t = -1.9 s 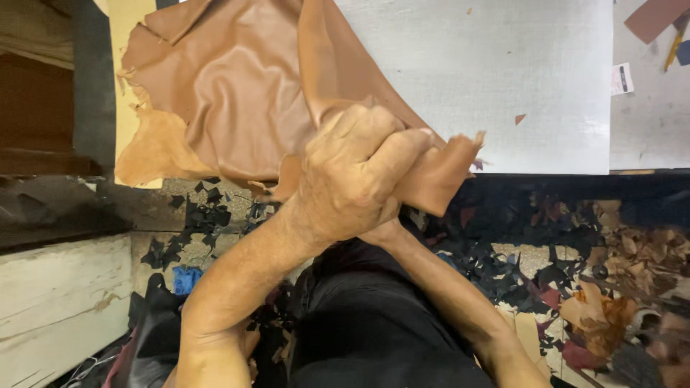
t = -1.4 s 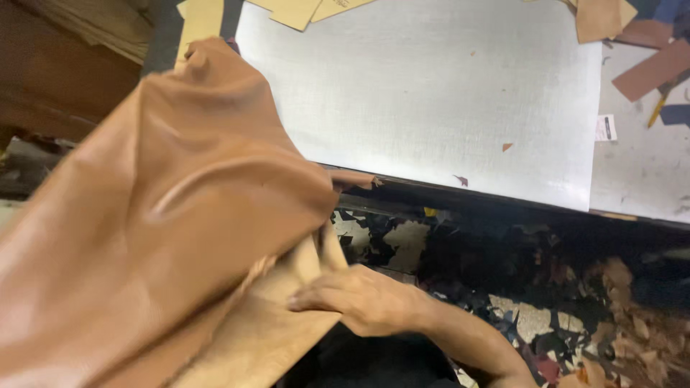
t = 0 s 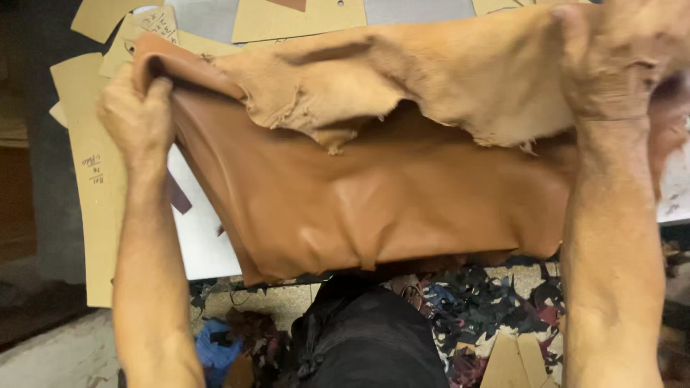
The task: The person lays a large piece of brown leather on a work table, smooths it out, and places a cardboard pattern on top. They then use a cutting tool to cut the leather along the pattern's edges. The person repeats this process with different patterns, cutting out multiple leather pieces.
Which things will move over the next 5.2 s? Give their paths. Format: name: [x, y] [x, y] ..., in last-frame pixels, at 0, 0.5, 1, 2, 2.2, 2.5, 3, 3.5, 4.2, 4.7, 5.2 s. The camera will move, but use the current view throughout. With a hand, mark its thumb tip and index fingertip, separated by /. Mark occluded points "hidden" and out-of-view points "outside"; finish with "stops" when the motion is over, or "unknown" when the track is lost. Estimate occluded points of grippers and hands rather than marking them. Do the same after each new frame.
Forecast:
large brown leather hide: [399, 162] [396, 189] [373, 179] [357, 207] [351, 205] [350, 209] [366, 240] [354, 191] [352, 193] [317, 179] [332, 168]
left hand: [158, 89]/[154, 88] [187, 167]/[176, 154] [246, 250]/[242, 254] [184, 155]/[167, 148] [192, 150]/[183, 153] [194, 155]/[189, 159] [57, 205]/[50, 217] [201, 106]/[197, 103] [311, 130]/[288, 94] [463, 180]/[456, 135] [507, 234]/[515, 192]
right hand: [563, 42]/[609, 2] [568, 216]/[593, 212] [541, 199]/[556, 207] [446, 157]/[446, 146] [453, 125]/[457, 99] [461, 122]/[456, 113] [588, 147]/[590, 156] [495, 90]/[514, 98] [421, 111]/[438, 70] [430, 77]/[429, 53] [415, 92]/[422, 48]

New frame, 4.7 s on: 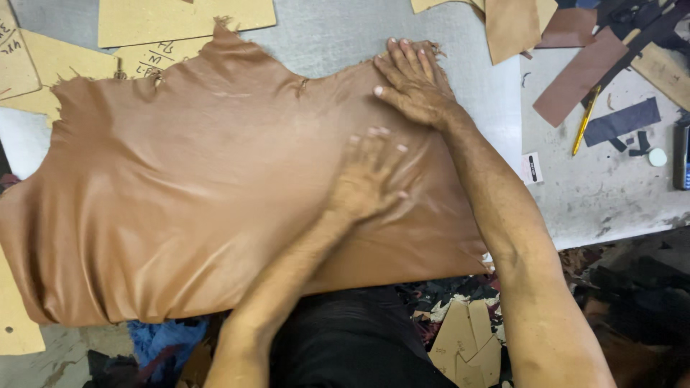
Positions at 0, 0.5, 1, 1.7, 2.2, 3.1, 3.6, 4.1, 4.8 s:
large brown leather hide: [253, 183] [273, 168] [302, 189] [296, 187] stops
large cardboard sleeve pattern: hidden hidden hidden outside outside hidden hidden [134, 280] [295, 191]
left hand: [406, 196]/[401, 145] [449, 252]/[461, 207] [200, 150]/[166, 105] [134, 29]/[100, 15] outside unknown
right hand: [364, 85]/[369, 46] [349, 100]/[358, 42] [306, 169]/[316, 115] [245, 107]/[243, 59] [258, 111]/[255, 68] [242, 110]/[243, 66] [223, 78]/[214, 41] [367, 206]/[369, 175] [429, 221]/[440, 200]

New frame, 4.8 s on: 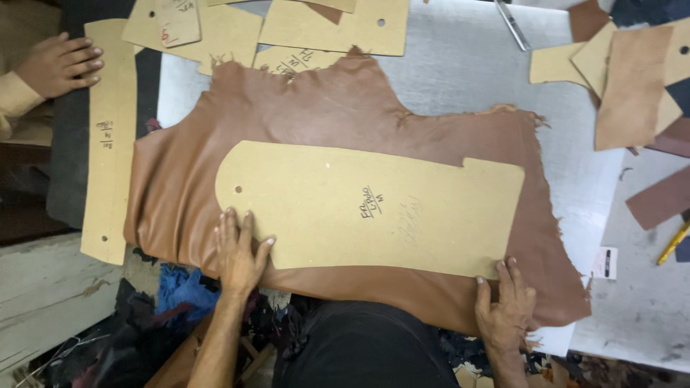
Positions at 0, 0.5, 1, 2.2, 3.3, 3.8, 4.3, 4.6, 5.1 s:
large brown leather hide: [350, 129] [350, 129] [356, 250] [341, 274] [356, 157] [367, 138] stops
large cardboard sleeve pattern: [372, 210] [367, 174] [351, 186] [351, 186] [360, 216] [352, 219] [360, 203] stops
left hand: [269, 238]/[244, 211] [275, 205]/[252, 174] [145, 232]/[107, 226] [108, 225]/[105, 218] [265, 218]/[215, 173] [268, 225]/[227, 183] [266, 217]/[230, 172] [261, 209]/[223, 166] [265, 211]/[228, 166]
right hand: [481, 280]/[500, 262] [482, 259]/[494, 244] unknown

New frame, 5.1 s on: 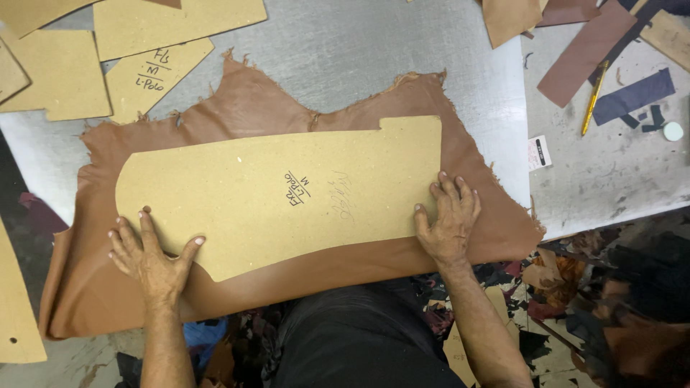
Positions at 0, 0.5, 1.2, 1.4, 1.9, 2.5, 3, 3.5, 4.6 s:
large brown leather hide: [280, 119] [280, 119] [280, 119] [280, 119] [280, 119] [210, 270] [189, 260] [298, 271] [298, 271]
large cardboard sleeve pattern: [286, 194] [316, 197] [353, 183] [367, 173] [453, 141] [390, 151] [361, 173] [299, 175] [312, 172]
left hand: [205, 240]/[143, 210] [218, 239]/[157, 211] [231, 233]/[171, 207] [218, 228]/[162, 210] [319, 317]/[316, 287] [117, 206]/[94, 199] [103, 158]/[92, 166] [195, 231]/[152, 204] [133, 215]/[113, 204]
right hand: [419, 210]/[434, 186] [381, 176]/[425, 129] [398, 186]/[446, 120] [406, 181]/[455, 114] [413, 170]/[448, 100] [397, 175]/[447, 104] [386, 182]/[439, 112] [395, 187]/[435, 154] [443, 187]/[444, 164]

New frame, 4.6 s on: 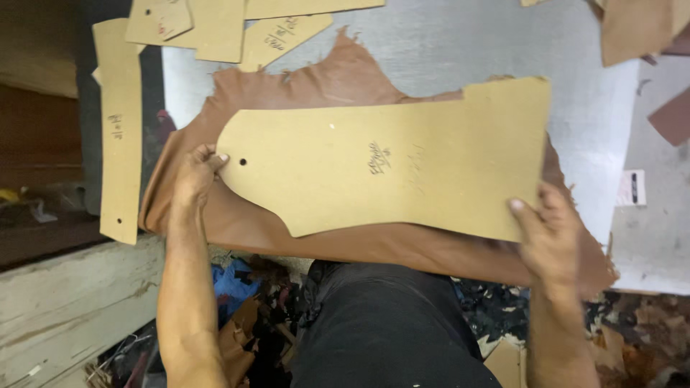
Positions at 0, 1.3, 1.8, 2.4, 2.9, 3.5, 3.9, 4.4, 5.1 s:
large cardboard sleeve pattern: [383, 164] [363, 168] [372, 170] [376, 171] [399, 161] [377, 169] [362, 170] stops
metal cutting knife: outside outside outside outside outside outside outside outside [345, 78]
left hand: [231, 153]/[220, 141] [258, 200]/[238, 180] [262, 202]/[241, 182] [269, 200]/[248, 181] [282, 215]/[259, 194] [277, 216]/[256, 196] [263, 221]/[242, 201] [259, 213]/[237, 196] [326, 165]/[282, 144]
right hand: [517, 199]/[524, 177] [509, 180]/[530, 168] [515, 185]/[535, 172] [523, 187]/[539, 171] [487, 191]/[549, 172] [473, 190]/[531, 157] [449, 193]/[500, 163] [499, 69]/[506, 43] [374, 76]/[359, 65]

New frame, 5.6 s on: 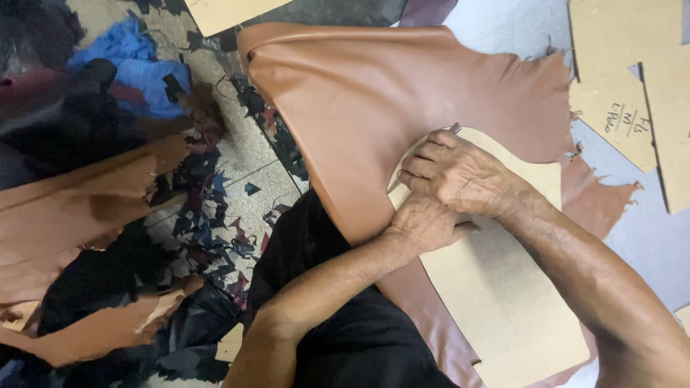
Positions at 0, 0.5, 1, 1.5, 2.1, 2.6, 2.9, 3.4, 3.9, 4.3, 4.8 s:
metal cutting knife: [437, 142] [467, 117] [538, 173] [643, 157] [563, 201] [586, 366] [612, 384] [630, 385] [510, 364] [567, 313] hidden
brown leather offcut strip: hidden hidden hidden hidden hidden [550, 212] [550, 212] [629, 300] [533, 322] [530, 314] hidden
left hand: [478, 232]/[465, 190] [473, 235]/[470, 183] [465, 235]/[463, 179] [462, 235]/[460, 180] [492, 251]/[522, 177] [480, 242]/[508, 163] [477, 234]/[511, 153] [489, 235]/[519, 158] [487, 242]/[519, 168] [479, 236]/[520, 164] [479, 223]/[508, 190]
right hand: [425, 193]/[409, 174] [447, 156]/[426, 135] [517, 197]/[519, 164] [609, 172]/[603, 157] [532, 219]/[544, 195] [552, 364]/[563, 346] [574, 358]/[599, 359] [588, 353]/[588, 352] [484, 346]/[482, 339] [533, 312]/[532, 307] outside

